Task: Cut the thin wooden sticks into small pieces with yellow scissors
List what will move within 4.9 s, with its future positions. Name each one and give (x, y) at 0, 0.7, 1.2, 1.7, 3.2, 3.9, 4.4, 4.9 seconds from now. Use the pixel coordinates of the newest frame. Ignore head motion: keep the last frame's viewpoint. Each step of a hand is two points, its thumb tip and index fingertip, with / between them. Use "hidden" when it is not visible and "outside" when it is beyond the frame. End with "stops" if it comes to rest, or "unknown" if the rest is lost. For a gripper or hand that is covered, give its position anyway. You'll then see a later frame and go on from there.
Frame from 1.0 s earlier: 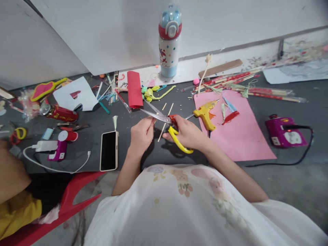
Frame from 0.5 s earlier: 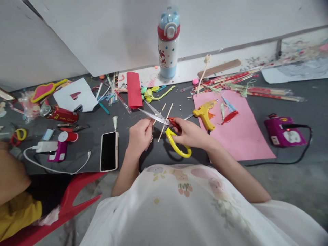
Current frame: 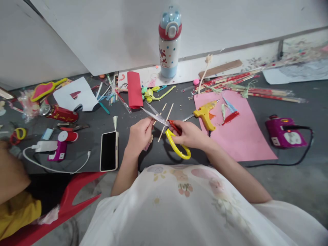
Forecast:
large scissors with yellow and red handles: (170, 131) (170, 130) (169, 131) (171, 129) (172, 137) (174, 149) (172, 152) (174, 147)
thin wooden stick with pink paper piece: (150, 136) (147, 137) (149, 137) (149, 136) (153, 131) (153, 141) (154, 147) (155, 143)
left hand: (153, 123)/(153, 129) (154, 121)/(153, 133) (155, 121)/(155, 128) (152, 123)/(155, 119) (155, 132)/(155, 127) (156, 145)/(158, 139) (155, 146)/(156, 150) (157, 142)/(157, 147)
right hand: (172, 139)/(174, 134) (168, 139)/(173, 131) (167, 136)/(173, 136) (166, 137)/(172, 131) (168, 146)/(176, 141) (170, 159)/(178, 152) (166, 164)/(176, 153) (168, 156)/(179, 151)

